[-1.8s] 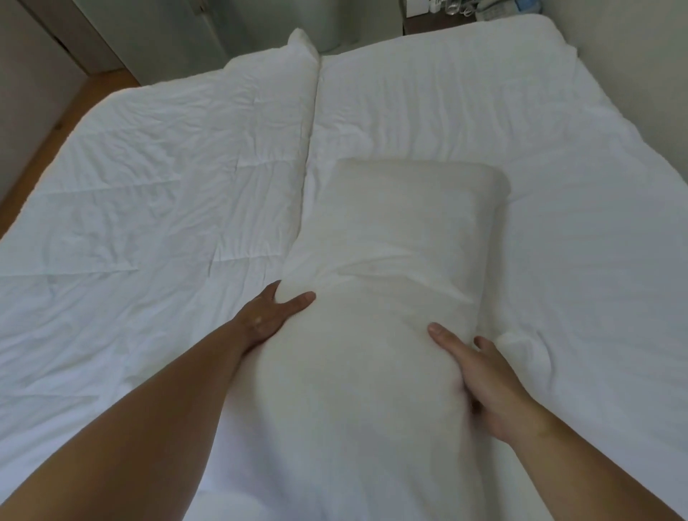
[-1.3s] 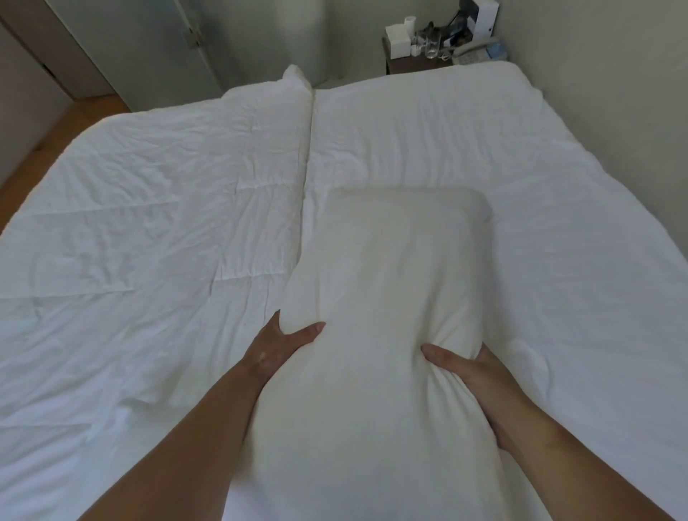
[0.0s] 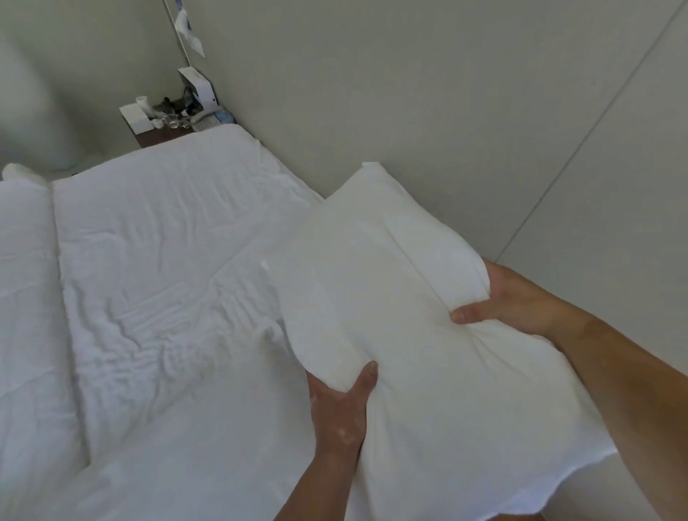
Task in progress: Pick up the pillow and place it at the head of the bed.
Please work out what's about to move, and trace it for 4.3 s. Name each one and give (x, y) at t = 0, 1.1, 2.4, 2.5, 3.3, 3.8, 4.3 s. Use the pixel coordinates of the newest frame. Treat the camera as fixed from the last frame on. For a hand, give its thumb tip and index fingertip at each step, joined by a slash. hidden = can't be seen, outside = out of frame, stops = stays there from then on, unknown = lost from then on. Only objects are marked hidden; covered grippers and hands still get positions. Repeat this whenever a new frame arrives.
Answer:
white pillow: (419, 344) (442, 354) (426, 311) (432, 296) (436, 277) (424, 271) (428, 272)
left hand: (377, 365)/(321, 343) (422, 331)/(381, 300) (376, 242)/(383, 230) (379, 232)/(383, 220) (376, 197)/(383, 185) (371, 205)/(376, 189) (368, 192)/(387, 177)
right hand: (452, 326)/(441, 266) (481, 379)/(471, 322) (515, 374)/(530, 361) (522, 359)/(534, 342) (518, 330)/(540, 311) (504, 321)/(525, 302) (506, 322)/(536, 293)

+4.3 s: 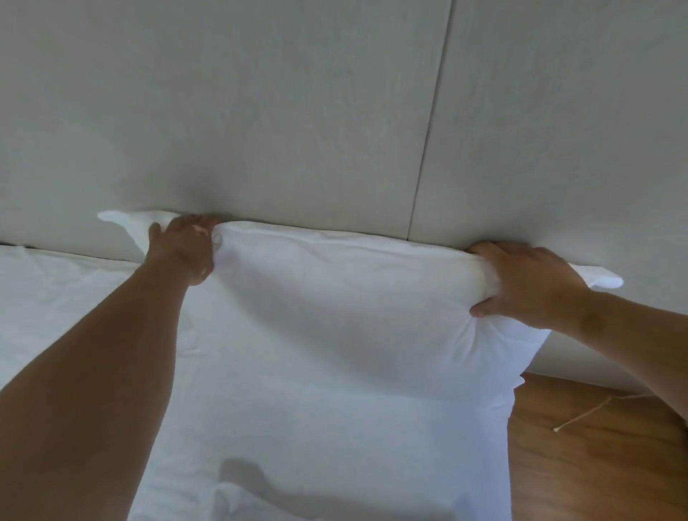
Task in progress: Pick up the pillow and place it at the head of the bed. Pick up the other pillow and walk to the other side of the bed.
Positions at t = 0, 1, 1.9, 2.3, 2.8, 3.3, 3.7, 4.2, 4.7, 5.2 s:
white pillow: (349, 312) (435, 354) (435, 354) hidden hidden hidden hidden hidden hidden hidden
white pillow: (253, 507) (253, 507) (253, 507) (253, 507) outside outside outside hidden hidden hidden
left hand: (205, 256)/(215, 218) outside outside outside outside outside unknown
right hand: (469, 314)/(471, 256) outside/(522, 511) outside outside outside outside unknown

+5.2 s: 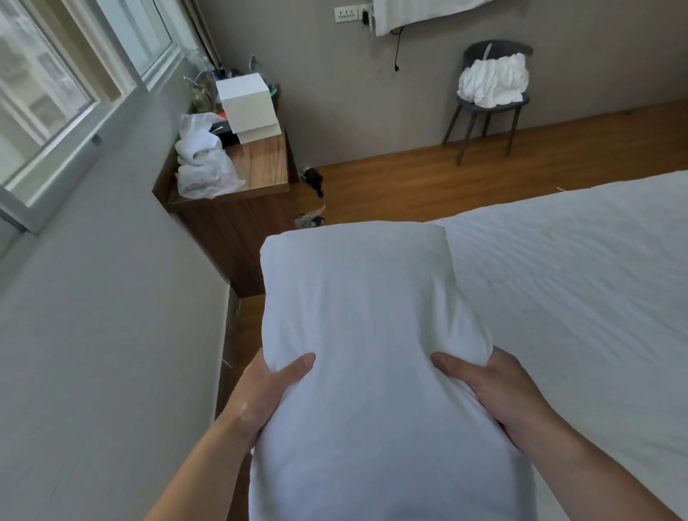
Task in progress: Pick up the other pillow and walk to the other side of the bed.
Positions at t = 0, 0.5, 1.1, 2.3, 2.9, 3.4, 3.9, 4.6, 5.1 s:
white pillow: (376, 376) (352, 230) (338, 150) (425, 77) (507, 57) (582, 45) (661, 37) outside outside
left hand: (318, 354)/(303, 336) (310, 193)/(305, 202) (310, 117)/(311, 127) (413, 51)/(416, 58) (505, 23)/(502, 29) (584, 16)/(582, 20) (664, 6)/(660, 21) outside outside
right hand: (433, 358)/(443, 340) (388, 194)/(396, 189) (363, 123)/(375, 123) (447, 61)/(457, 61) (529, 47)/(541, 53) (609, 33)/(619, 35) outside outside outside

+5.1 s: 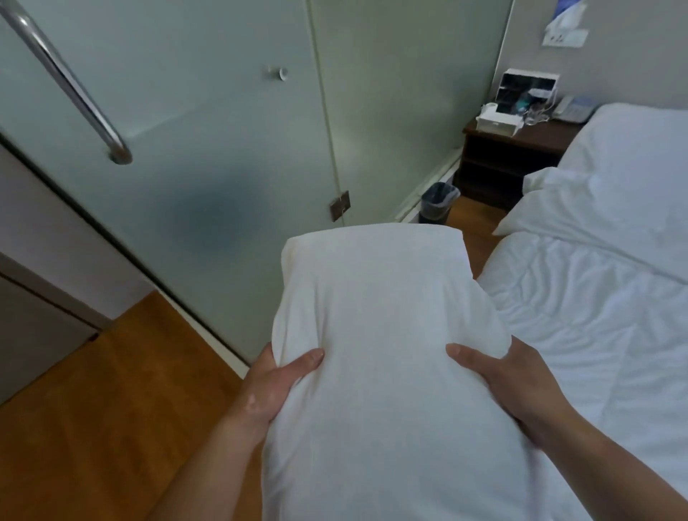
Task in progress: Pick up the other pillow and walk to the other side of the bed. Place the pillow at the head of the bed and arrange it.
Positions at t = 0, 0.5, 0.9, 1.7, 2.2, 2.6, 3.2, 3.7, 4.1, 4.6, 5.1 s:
white pillow: (387, 371) (383, 227) (407, 172) (490, 92) (529, 64) (560, 42) (637, 31) (686, 35) outside outside outside
left hand: (327, 355)/(310, 336) (343, 202)/(333, 208) (380, 145)/(377, 154) (469, 68)/(463, 84) (513, 46)/(508, 59) (547, 22)/(547, 39) (625, 15)/(625, 23) (672, 33)/(680, 29) outside outside outside/(684, 98)
right hand: (449, 348)/(461, 335) (427, 219)/(440, 218) (447, 172)/(458, 175) (522, 88)/(534, 93) (558, 60)/(569, 66) (586, 41)/(596, 46) (664, 31)/(676, 40) outside outside outside outside

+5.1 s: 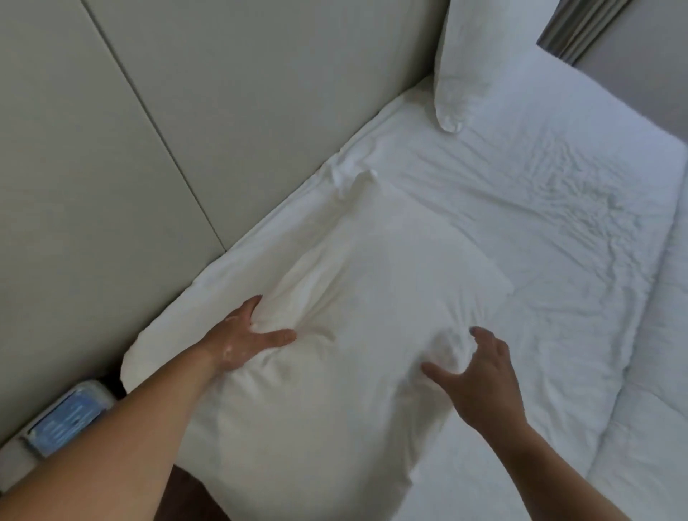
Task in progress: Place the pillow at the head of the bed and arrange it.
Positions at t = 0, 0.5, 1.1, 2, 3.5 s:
white pillow: (344, 354) (332, 357) (318, 355) (236, 248) (223, 251)
left hand: (298, 331)/(263, 295) (243, 370)/(233, 341) (234, 381)/(227, 364) (106, 279)/(56, 291) (70, 259)/(27, 259)
right hand: (418, 369)/(469, 332) (334, 270)/(310, 229) (336, 272)/(323, 237) (323, 143)/(325, 115) (337, 99)/(306, 63)

